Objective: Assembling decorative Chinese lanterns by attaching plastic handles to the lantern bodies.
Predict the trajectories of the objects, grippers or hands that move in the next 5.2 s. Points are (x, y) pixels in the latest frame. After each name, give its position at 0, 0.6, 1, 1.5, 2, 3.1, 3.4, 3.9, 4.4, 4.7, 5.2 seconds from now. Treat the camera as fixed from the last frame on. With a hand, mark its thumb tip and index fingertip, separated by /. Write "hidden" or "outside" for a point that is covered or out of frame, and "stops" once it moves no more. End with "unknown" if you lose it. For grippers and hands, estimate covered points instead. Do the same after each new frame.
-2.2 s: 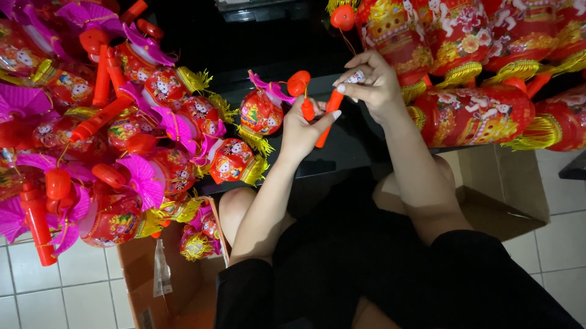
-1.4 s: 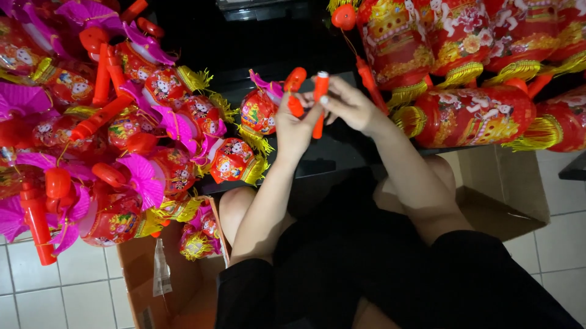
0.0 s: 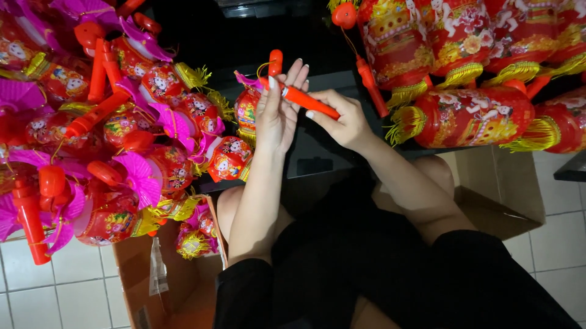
small red lantern with magenta roof and yellow tassel: (249, 109) (247, 107) (249, 107) (249, 106) (249, 108) (247, 109) (253, 107) (251, 99) (252, 100) (286, 107) (338, 106)
red plastic handle tube: (311, 103) (321, 103) (325, 107) (325, 105) (328, 109) (319, 104) (328, 115) (325, 106) (337, 113) (351, 115) (380, 103)
left hand: (274, 81)/(288, 76) (295, 89)/(287, 76) (303, 90)/(297, 75) (306, 91)/(300, 76) (309, 92)/(303, 76) (309, 95)/(303, 77) (313, 101)/(309, 81) (315, 98)/(307, 81) (313, 129)/(311, 100) (261, 114)/(259, 91) (322, 133)/(289, 71)
right hand: (309, 114)/(308, 98) (318, 104)/(318, 93) (332, 106)/(322, 110) (326, 101)/(318, 94) (327, 100)/(318, 98) (319, 111)/(320, 99) (325, 94)/(338, 130) (318, 111)/(321, 94) (340, 111)/(329, 112) (356, 117)/(339, 121) (393, 104)/(348, 84)

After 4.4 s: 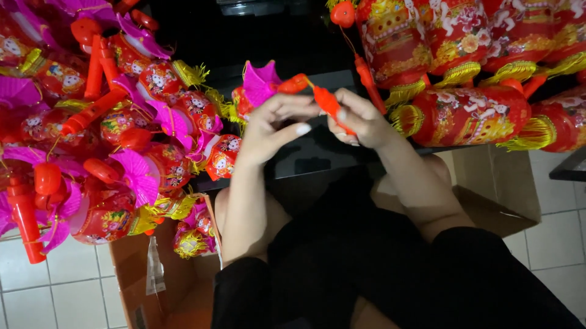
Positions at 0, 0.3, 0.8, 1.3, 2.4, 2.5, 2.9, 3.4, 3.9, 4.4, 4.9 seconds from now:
small red lantern with magenta roof and yellow tassel: (251, 99) (284, 106) (336, 105) (341, 119) (311, 105) (312, 107) (311, 110) (310, 108) (311, 110) (321, 116) (313, 113)
red plastic handle tube: (335, 111) (349, 114) (378, 102) (415, 115) (363, 106) (360, 108) (358, 110) (358, 110) (358, 109) (361, 107) (356, 108)
left hand: (311, 128)/(309, 98) (260, 112)/(257, 90) (320, 131)/(288, 70) (338, 152)/(331, 86) (298, 120)/(309, 92) (301, 123)/(309, 88) (296, 119)/(311, 98) (294, 116)/(307, 103) (294, 119)/(308, 104) (311, 121)/(320, 101) (294, 119)/(306, 103)
right hand: (339, 110)/(328, 111) (354, 116)/(338, 120) (391, 103)/(346, 82) (423, 103)/(393, 126) (367, 78)/(356, 108) (366, 81)/(361, 125) (365, 82)/(350, 112) (360, 83)/(347, 107) (360, 81)/(349, 106) (361, 70)/(346, 96) (354, 67)/(338, 81)

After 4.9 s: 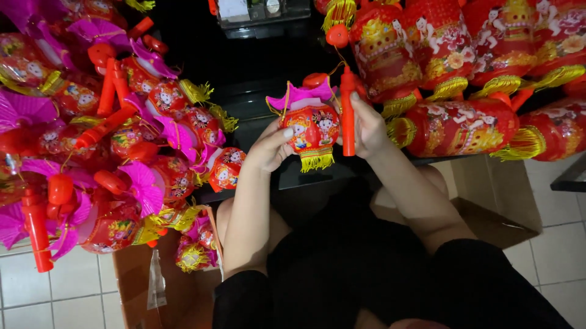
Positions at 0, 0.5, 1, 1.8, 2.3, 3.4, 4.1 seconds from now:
small red lantern with magenta roof and yellow tassel: (309, 126) (307, 121) (313, 121) (312, 123) (314, 123) (314, 119) (323, 136)
left hand: (292, 132)/(304, 118) (288, 125)/(300, 114) (303, 125)/(310, 113) (300, 128)/(307, 114) (303, 126)/(309, 112) (320, 152)/(305, 108) (323, 151)/(314, 111)
right hand: (345, 83)/(331, 96) (350, 95)/(338, 110) (352, 87)/(339, 107) (348, 93)/(336, 111) (340, 88)/(327, 100) (344, 112)/(337, 98) (357, 128)/(350, 109)

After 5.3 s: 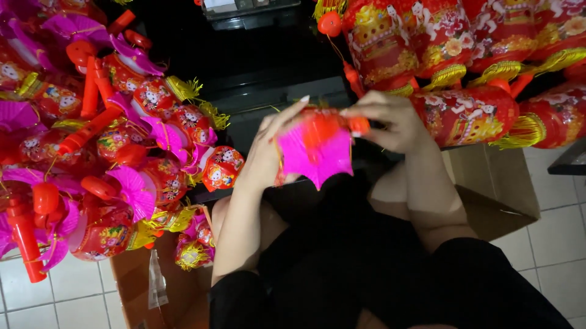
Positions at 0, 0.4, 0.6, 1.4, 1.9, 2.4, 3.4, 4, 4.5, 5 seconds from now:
small red lantern with magenta roof and yellow tassel: (313, 144) (310, 116) (305, 117) (284, 113) (255, 123) stops
red plastic handle tube: (357, 125) (347, 123) (351, 121) (337, 114) (334, 127) (315, 118) (311, 109) (311, 113) (310, 115) (319, 116)
left hand: (316, 171)/(303, 100) (286, 131)/(317, 114) (280, 130)/(311, 118) (293, 109)/(272, 101) (307, 113)/(315, 103) (279, 107)/(291, 103) (271, 104)/(284, 97) (270, 103)/(283, 97) (268, 104)/(281, 98) (279, 107)/(286, 102)
right hand: (354, 132)/(346, 115) (347, 94)/(353, 116) (345, 90)/(314, 94) (331, 100)/(318, 94) (325, 124)/(320, 114) (312, 126)/(319, 116) (320, 116)/(328, 108) (318, 122)/(325, 112) (313, 128)/(326, 116) (335, 118)/(340, 126)

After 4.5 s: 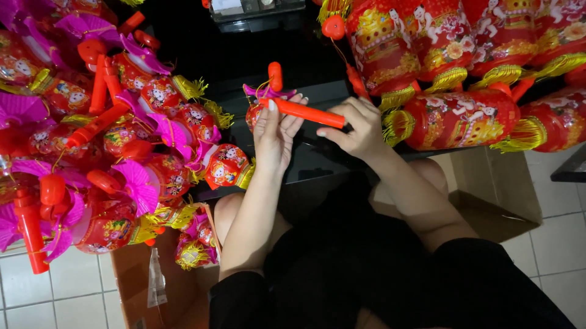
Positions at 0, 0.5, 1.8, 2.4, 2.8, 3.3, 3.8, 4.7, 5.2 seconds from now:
small red lantern with magenta roof and yellow tassel: (257, 116) (257, 116) (257, 116) (260, 112) (259, 112) (252, 115) (241, 122) stops
red plastic handle tube: (312, 114) (322, 116) (306, 150) (330, 123) (371, 96) (314, 125) (322, 105) (334, 125) (314, 125)
blue and white battery: hidden hidden (291, 118) (311, 139) (316, 144) (306, 128) (315, 119) (337, 97) (337, 97)
blue and white battery: hidden hidden hidden hidden (324, 143) hidden hidden (323, 105) (323, 105)
left hand: (272, 103)/(285, 97) (283, 107)/(289, 102) (281, 108)/(296, 108) (309, 114)/(327, 122) (319, 117)/(334, 127) (295, 113)/(307, 115) (297, 106)/(300, 109) (289, 103)/(289, 107) (282, 103)/(286, 101)
right hand: (315, 128)/(329, 116) (337, 118)/(342, 127) (312, 166)/(303, 163) (331, 113)/(332, 103) (391, 79)/(378, 79) (303, 135)/(305, 113) (322, 118)/(322, 98) (324, 138)/(329, 120) (314, 128)/(311, 124)

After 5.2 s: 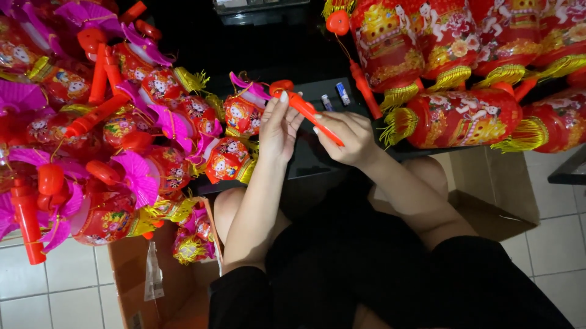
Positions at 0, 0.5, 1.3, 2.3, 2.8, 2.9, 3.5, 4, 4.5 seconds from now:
red plastic handle tube: (317, 120) (325, 113) (322, 112) (324, 116) (320, 110) (323, 112) (328, 115) (322, 111) (332, 122)
left hand: (286, 96)/(289, 95) (295, 98)/(290, 87) (294, 100)/(293, 91) (302, 106)/(295, 86) (302, 104)/(292, 85) (302, 104)/(293, 84) (304, 106)/(294, 86) (309, 104)/(298, 88) (315, 117)/(305, 96)
right hand: (318, 122)/(314, 118) (326, 119)/(323, 107) (318, 117)/(318, 106) (330, 115)/(328, 126) (332, 117)/(328, 120) (333, 108)/(328, 122) (326, 123)/(323, 111) (325, 117)/(325, 103) (331, 116)/(322, 117)

